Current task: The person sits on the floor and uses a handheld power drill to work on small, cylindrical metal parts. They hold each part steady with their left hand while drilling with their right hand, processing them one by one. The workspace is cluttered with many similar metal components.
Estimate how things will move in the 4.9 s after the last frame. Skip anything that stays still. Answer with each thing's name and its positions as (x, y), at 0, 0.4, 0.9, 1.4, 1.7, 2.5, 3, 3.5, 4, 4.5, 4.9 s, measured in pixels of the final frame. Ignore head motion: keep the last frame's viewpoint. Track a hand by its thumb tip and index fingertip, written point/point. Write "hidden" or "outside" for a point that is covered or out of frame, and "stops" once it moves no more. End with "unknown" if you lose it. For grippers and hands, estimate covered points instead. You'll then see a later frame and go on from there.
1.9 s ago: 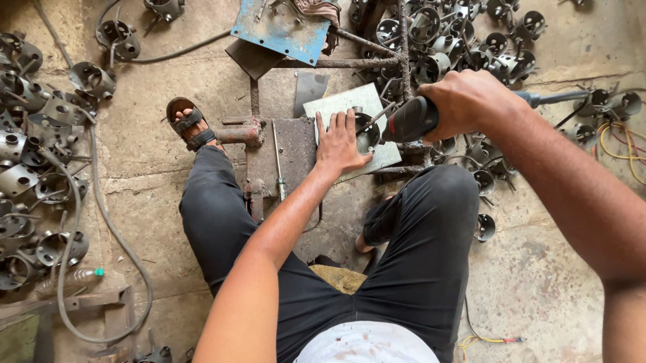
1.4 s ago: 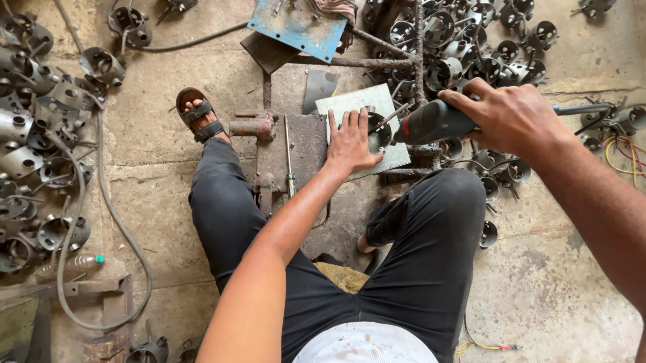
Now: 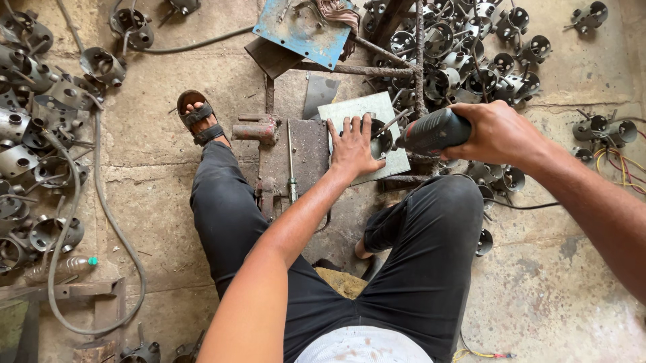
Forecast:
dark grey and red power drill: (444, 130) (445, 130) (453, 134) (496, 198) (490, 212) (477, 197) (458, 187) (457, 163) (438, 114) (446, 121) (442, 122)
left hand: (384, 165)/(363, 113) (384, 166)/(362, 114) (384, 165)/(363, 113) (387, 155)/(352, 110) (356, 162)/(368, 109) (376, 170)/(365, 115) stops
right hand: (448, 156)/(448, 117) (452, 157)/(453, 114) (468, 161)/(463, 114) (491, 222)/(521, 193) (479, 238)/(516, 214) (478, 229)/(500, 189) (468, 220)/(473, 174) (478, 194)/(464, 151) (455, 139)/(447, 103) (468, 143)/(453, 105) (469, 142)/(450, 106)

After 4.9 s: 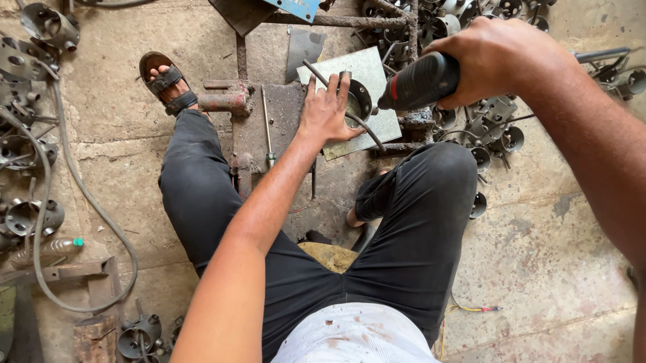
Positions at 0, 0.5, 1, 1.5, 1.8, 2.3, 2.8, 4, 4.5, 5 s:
dark grey and red power drill: (425, 82) (420, 78) (416, 78) (413, 80) (411, 79) (419, 80) (414, 79) (417, 80) (439, 71) (464, 154)
cylindrical metal part with rods: (354, 100) (353, 100) (352, 98) (351, 100) (352, 100) (351, 98) (353, 98) (353, 95) (352, 94) (336, 81)
left hand: (362, 134)/(341, 70) (364, 133)/(341, 69) (362, 132)/(338, 69) (362, 132)/(338, 68) (364, 130)/(337, 70) (364, 129)/(338, 68) (364, 129)/(340, 66) (359, 131)/(348, 71) (357, 129)/(344, 70) (345, 121)/(330, 59)
right hand: (453, 103)/(433, 61) (447, 102)/(424, 59) (442, 102)/(423, 60) (439, 104)/(424, 66) (435, 102)/(422, 66) (446, 112)/(430, 41) (431, 114)/(422, 51) (430, 109)/(433, 66) (458, 103)/(458, 57) (455, 182)/(498, 157)

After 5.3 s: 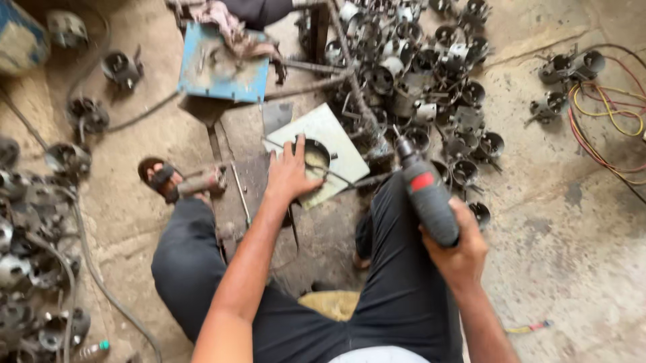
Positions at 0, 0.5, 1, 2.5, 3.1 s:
dark grey and red power drill: (430, 200) (423, 207) (426, 208) (424, 199) (370, 139)
cylindrical metal part with rods: (313, 159) (314, 143) hidden hidden hidden
left hand: (324, 183)/(300, 134) (333, 145)/(290, 126) (358, 63)/(321, 35) (313, 215)/(305, 189) (302, 198)/(294, 175)
right hand: (424, 229)/(454, 203) (420, 237)/(448, 210) (420, 235)/(450, 208) (411, 231)/(450, 189) (377, 170)/(377, 130)

